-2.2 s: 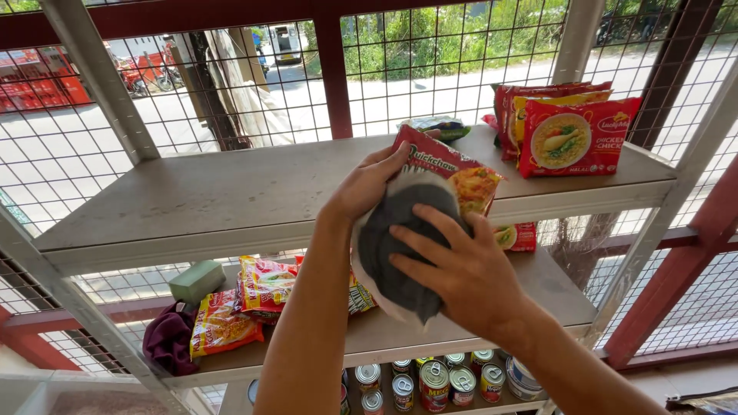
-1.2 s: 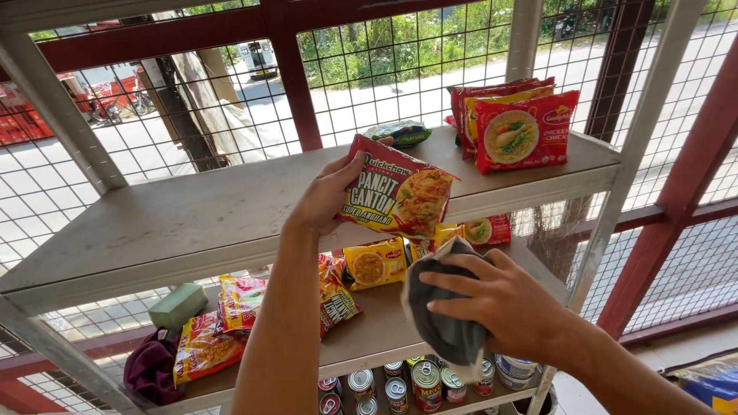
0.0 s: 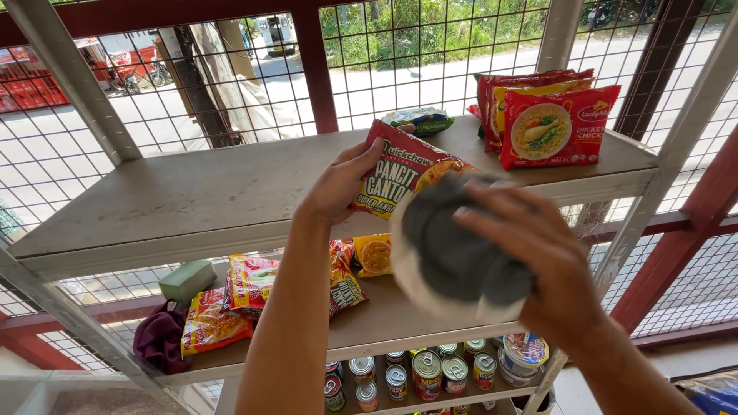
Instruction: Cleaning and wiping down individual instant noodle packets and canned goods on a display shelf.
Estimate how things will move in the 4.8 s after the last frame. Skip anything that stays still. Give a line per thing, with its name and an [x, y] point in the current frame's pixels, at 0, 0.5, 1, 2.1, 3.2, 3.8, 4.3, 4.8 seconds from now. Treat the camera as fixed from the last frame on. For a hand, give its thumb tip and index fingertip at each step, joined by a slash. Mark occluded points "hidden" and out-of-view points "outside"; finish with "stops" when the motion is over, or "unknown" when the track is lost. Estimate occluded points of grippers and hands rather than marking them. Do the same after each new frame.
red Quickchow Pancit Canton packet: [406, 175] [414, 174] [377, 171] [411, 170] [387, 166] [394, 175] [394, 166] [441, 183]
grey and white wiping cloth: [459, 247] [373, 257] [428, 194] [359, 244] [452, 182] [455, 184] [486, 173] [504, 212]
left hand: [377, 141]/[399, 147] [373, 144]/[396, 145] [373, 143]/[398, 147] [375, 145]/[399, 154] [380, 138]/[401, 140] [372, 139]/[393, 141] [368, 135]/[390, 137] [444, 212]/[444, 146]
right hand: [469, 265]/[461, 214] [378, 291]/[362, 277] [424, 226]/[427, 182] [360, 285]/[343, 258] [441, 213]/[439, 154] [481, 191]/[484, 152] [477, 203]/[467, 179] [472, 255]/[471, 241]

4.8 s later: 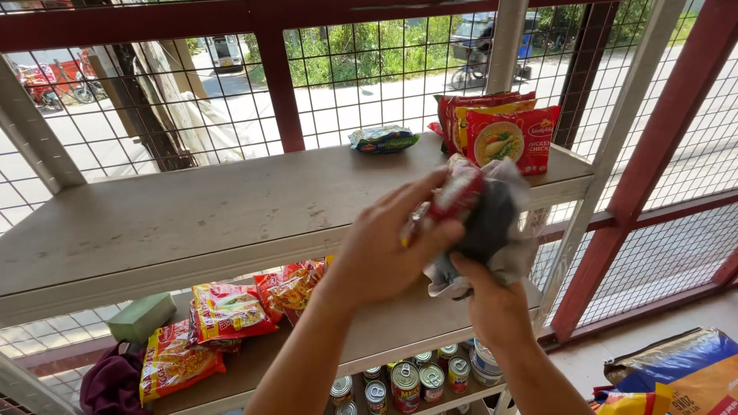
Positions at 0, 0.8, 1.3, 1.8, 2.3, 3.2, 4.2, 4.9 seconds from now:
red Quickchow Pancit Canton packet: [447, 202] [472, 228] [489, 232] [436, 181] [435, 179] [381, 176] [419, 185] [378, 181]
grey and white wiping cloth: [490, 225] [564, 209] [569, 202] [581, 166] [380, 257] [444, 178] [524, 137] [439, 187]
left hand: [454, 229]/[447, 166] [483, 243]/[440, 193] [466, 246]/[458, 214] [412, 160]/[421, 175] [398, 161]/[412, 174] [372, 151]/[405, 157] [373, 152]/[403, 161] [371, 152]/[402, 164]
right hand: [464, 267]/[461, 253] [537, 232]/[526, 219] [550, 227]/[543, 216] [555, 207]/[556, 189] [401, 299]/[375, 275] [437, 216]/[424, 172] [510, 155]/[503, 117] [426, 211]/[423, 188]

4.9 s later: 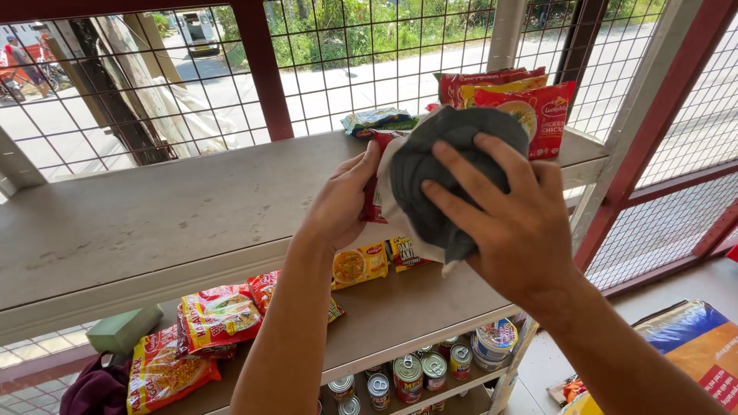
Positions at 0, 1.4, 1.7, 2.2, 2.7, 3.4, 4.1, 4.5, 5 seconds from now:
red Quickchow Pancit Canton packet: [378, 176] [433, 183] [413, 174] [411, 169] [379, 144] [486, 147] [446, 149] [418, 175] [462, 155]
grey and white wiping cloth: [450, 182] [557, 195] [470, 219] [464, 225] [433, 202] [413, 204] [414, 225] [530, 171] [408, 220]
right hand: [436, 210]/[432, 184] [540, 216]/[541, 201] [458, 256]/[452, 232] [459, 266]/[448, 243] [420, 243]/[424, 193] [408, 254]/[396, 208] [404, 274]/[395, 242] [516, 195]/[517, 163] [405, 256]/[393, 233]

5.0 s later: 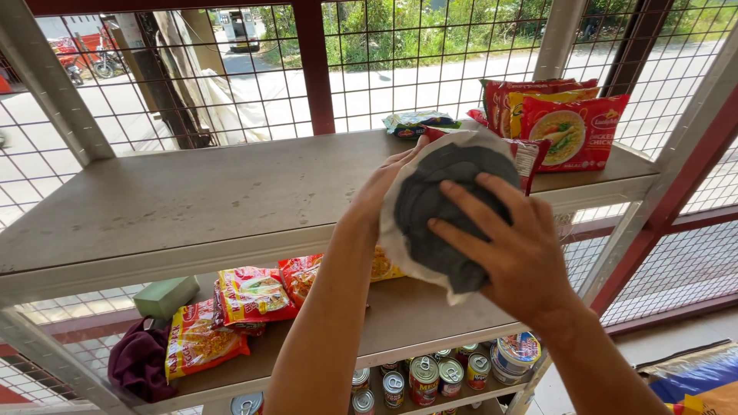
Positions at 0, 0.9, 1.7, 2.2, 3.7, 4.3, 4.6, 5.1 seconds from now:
red Quickchow Pancit Canton packet: [507, 156] [451, 143] [461, 152] [483, 194] [550, 314] [521, 349] [559, 359] [545, 391]
grey and white wiping cloth: [450, 213] [476, 211] [485, 217] [602, 219] [467, 328] [455, 324] [502, 370] [485, 412]
left hand: [426, 136]/[454, 150] [428, 134]/[455, 148] [423, 131]/[453, 140] [426, 139]/[445, 152] [504, 354]/[499, 348] [466, 358]/[457, 319] outside/[535, 380] outside
right hand: [443, 248]/[435, 224] [477, 254]/[464, 223] [474, 251]/[475, 222] [593, 236]/[598, 221] [572, 322]/[552, 312] [563, 344]/[528, 327] [548, 374]/[519, 352] outside/[505, 387]

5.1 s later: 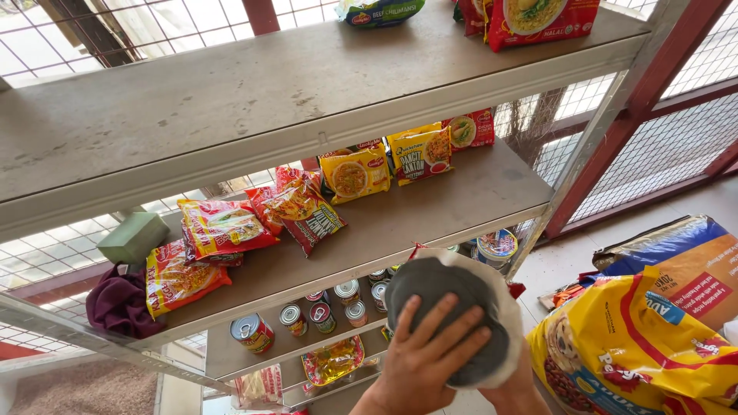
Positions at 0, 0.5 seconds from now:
red Quickchow Pancit Canton packet: [514, 290] [434, 312]
grey and white wiping cloth: [452, 317] [480, 306]
left hand: [456, 359]/[481, 326] [403, 307]/[432, 300]
right hand: [470, 344]/[477, 292] [432, 354]/[424, 298]

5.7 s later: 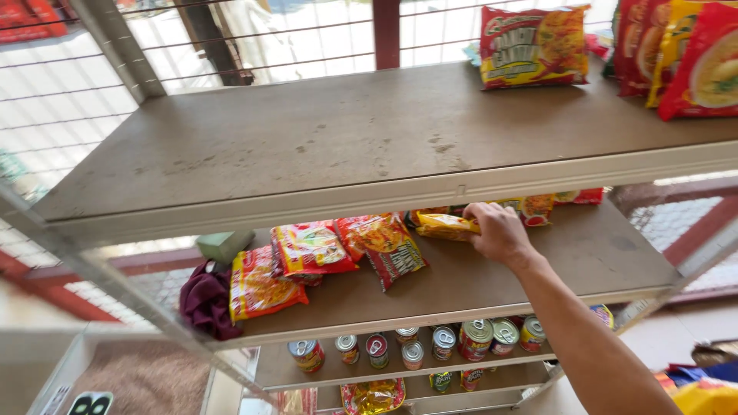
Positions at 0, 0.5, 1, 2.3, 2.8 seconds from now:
grey and white wiping cloth: hidden hidden hidden [635, 340] [619, 327]
yellow Lucky Me noodle packet: [447, 226] [543, 295] [569, 357] [670, 319] [656, 355]
right hand: [464, 236]/[467, 217] [577, 302]/[558, 289] [619, 373]/[588, 358] [668, 330]/[627, 315] [690, 340]/[640, 324]

